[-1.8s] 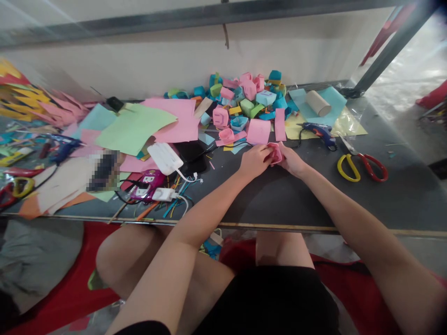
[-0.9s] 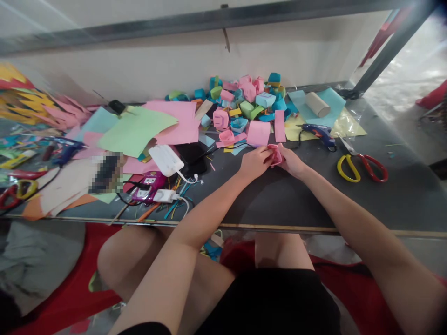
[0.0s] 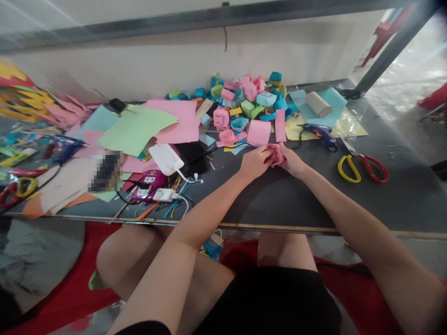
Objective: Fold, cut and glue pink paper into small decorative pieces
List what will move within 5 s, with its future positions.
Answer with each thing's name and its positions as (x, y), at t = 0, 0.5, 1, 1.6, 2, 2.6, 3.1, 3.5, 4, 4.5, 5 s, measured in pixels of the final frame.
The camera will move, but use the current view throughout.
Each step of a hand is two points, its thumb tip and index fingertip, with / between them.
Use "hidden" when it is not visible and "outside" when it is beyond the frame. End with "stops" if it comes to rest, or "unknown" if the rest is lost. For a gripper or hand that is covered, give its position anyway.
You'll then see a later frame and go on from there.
left hand: (271, 158)/(273, 152) (271, 159)/(273, 153) (271, 157)/(273, 151) (270, 157)/(269, 153) (273, 151)/(270, 152) (267, 145)/(266, 146) (267, 146)/(266, 146) (267, 146)/(267, 148) (267, 146)/(267, 147) (272, 148)/(269, 147) (268, 149)/(264, 154)
right hand: (278, 136)/(267, 151) (278, 137)/(267, 150) (273, 141)/(267, 150) (270, 155)/(270, 151) (276, 154)/(274, 144) (272, 153)/(272, 148) (271, 151)/(274, 138) (273, 152)/(274, 140) (274, 154)/(275, 138) (276, 151)/(278, 138) (283, 140)/(281, 135)

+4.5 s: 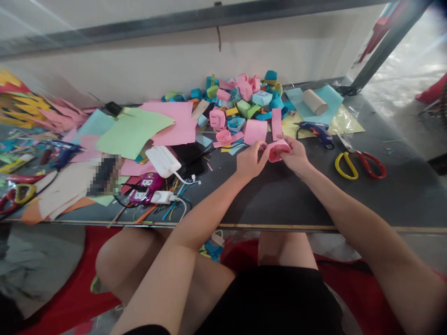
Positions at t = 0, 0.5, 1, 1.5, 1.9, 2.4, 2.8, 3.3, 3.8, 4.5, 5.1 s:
small pink paper box: (279, 151) (272, 155) (271, 160) (270, 160) (270, 157) (272, 152) (273, 152) (272, 153) (272, 153) (271, 152) (269, 148)
blue hot glue gun: (317, 130) (317, 130) (314, 128) (314, 129) (322, 112) (319, 117) (309, 123) (298, 131) (297, 131) (308, 125) (312, 133)
left hand: (268, 147)/(266, 146) (265, 149)/(261, 154) (264, 151)/(265, 147) (266, 158)/(270, 153) (269, 157)/(269, 154) (269, 147)/(266, 147) (270, 149)/(266, 147) (271, 152)/(267, 150) (270, 152)/(267, 150) (270, 151)/(266, 150) (270, 149)/(267, 143)
right hand: (273, 150)/(275, 137) (279, 139)/(277, 134) (310, 134)/(326, 130) (309, 134)/(321, 134) (317, 124)/(325, 121) (310, 125)/(314, 129) (297, 134)/(307, 136) (294, 140)/(298, 132) (295, 142)/(300, 134) (299, 134)/(311, 125) (271, 150)/(270, 142)

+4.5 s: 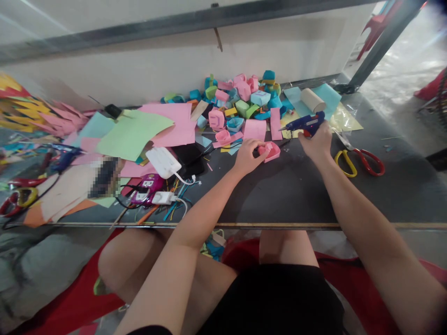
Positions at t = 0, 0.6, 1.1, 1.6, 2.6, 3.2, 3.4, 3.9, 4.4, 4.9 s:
blue hot glue gun: (307, 124) (311, 132) stops
rounded pink paper lid: (223, 138) (223, 138) (223, 138) (234, 139) (255, 141) (268, 141) (269, 141) (273, 144) (278, 142) (281, 142)
left hand: (269, 150)/(265, 149) (269, 148)/(266, 142) (268, 145)/(265, 141) (239, 129)/(236, 126) (253, 140)/(251, 143) (265, 147)/(264, 141) (266, 149)/(265, 140) (265, 154)/(271, 142) (267, 153)/(276, 138) (266, 153)/(280, 139)
right hand: (298, 133)/(310, 123) (271, 150)/(269, 142) (265, 152)/(264, 146) (270, 145)/(268, 146) (268, 147)/(267, 151) (266, 147)/(268, 150) (266, 145)/(267, 149) (269, 148)/(269, 149) (270, 146)/(270, 142) (271, 146)/(272, 142)

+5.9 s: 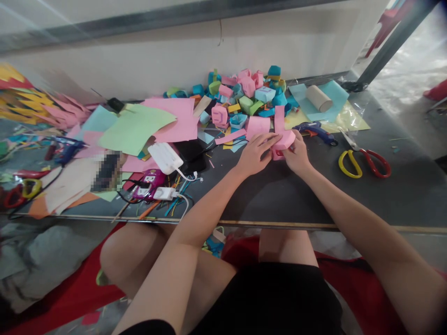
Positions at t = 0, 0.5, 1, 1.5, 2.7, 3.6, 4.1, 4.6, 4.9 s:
small pink paper box: (279, 154) (278, 153) (278, 158) (278, 160) (277, 160) (273, 163) (274, 163) (274, 159) (272, 157)
rounded pink paper lid: (286, 140) (283, 140) (280, 141) (276, 140) (275, 141) (276, 144) (276, 143) (273, 151) (272, 153)
left hand: (268, 150)/(282, 136) (265, 147)/(278, 134) (273, 150)/(277, 137) (272, 145)/(272, 134) (273, 144)/(272, 146) (270, 142)/(271, 141) (272, 144)/(271, 141) (275, 168)/(272, 137) (270, 165)/(270, 138)
right hand: (276, 144)/(277, 141) (274, 144)/(275, 142) (274, 145)/(273, 143) (277, 141)/(276, 144) (276, 143)/(282, 139) (275, 148)/(281, 153) (277, 147)/(279, 151) (283, 153)/(267, 147) (276, 158)/(263, 146)

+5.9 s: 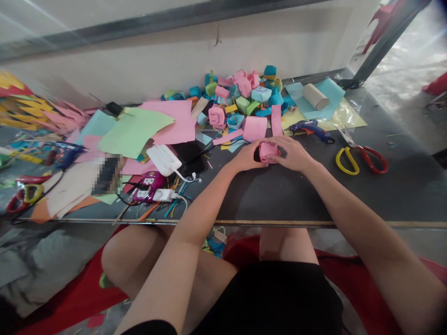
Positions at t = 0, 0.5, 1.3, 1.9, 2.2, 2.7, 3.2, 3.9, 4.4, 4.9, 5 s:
small pink paper box: (269, 155) (269, 156) (268, 157) (268, 156) (268, 157) (269, 158) (270, 159) (270, 158) (269, 154) (268, 144) (267, 145)
rounded pink paper lid: (269, 150) (268, 149) (268, 154) (268, 152) (268, 153) (269, 154) (270, 155) (270, 154) (269, 152) (268, 141) (268, 141)
left hand: (268, 165)/(268, 141) (267, 166)/(267, 142) (268, 166)/(269, 141) (267, 167)/(269, 139) (267, 167)/(269, 140) (267, 168)/(270, 141) (268, 167)/(271, 142) (268, 166)/(271, 147) (269, 160)/(268, 140) (266, 145)/(263, 143) (265, 143)/(263, 141)
right hand: (267, 157)/(261, 142) (267, 153)/(261, 141) (269, 156)/(258, 150) (267, 159)/(262, 141) (268, 157)/(260, 146) (270, 149)/(261, 150) (270, 146)/(273, 149) (270, 148)/(269, 150) (264, 163)/(258, 146) (266, 148)/(268, 137) (266, 147)/(267, 140)

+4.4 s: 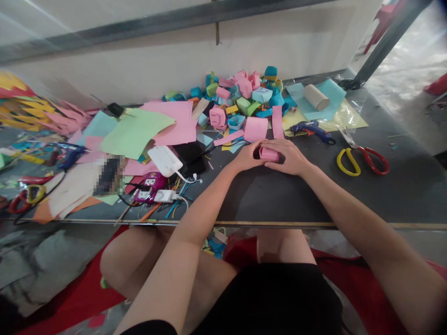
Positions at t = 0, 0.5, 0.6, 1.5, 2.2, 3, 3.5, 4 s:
small pink paper box: (270, 155) (267, 144) (266, 144) (268, 153) (270, 168) stops
rounded pink paper lid: (270, 153) (267, 140) (267, 140) (269, 150) (270, 165) stops
purple paper strip: hidden hidden hidden hidden (266, 143) (262, 132) (274, 122) (292, 144)
left hand: (270, 161)/(268, 141) (266, 146)/(263, 144) (265, 145)/(264, 142) (273, 164)/(273, 146) (252, 145)/(257, 139) (251, 143)/(252, 138) (260, 145)/(268, 139) (270, 156)/(279, 154)
right hand: (265, 164)/(258, 147) (267, 150)/(269, 138) (267, 149)/(268, 141) (309, 133)/(314, 121) (319, 135)/(329, 123) (297, 137)/(293, 130) (277, 146)/(280, 140) (277, 138)/(284, 150)

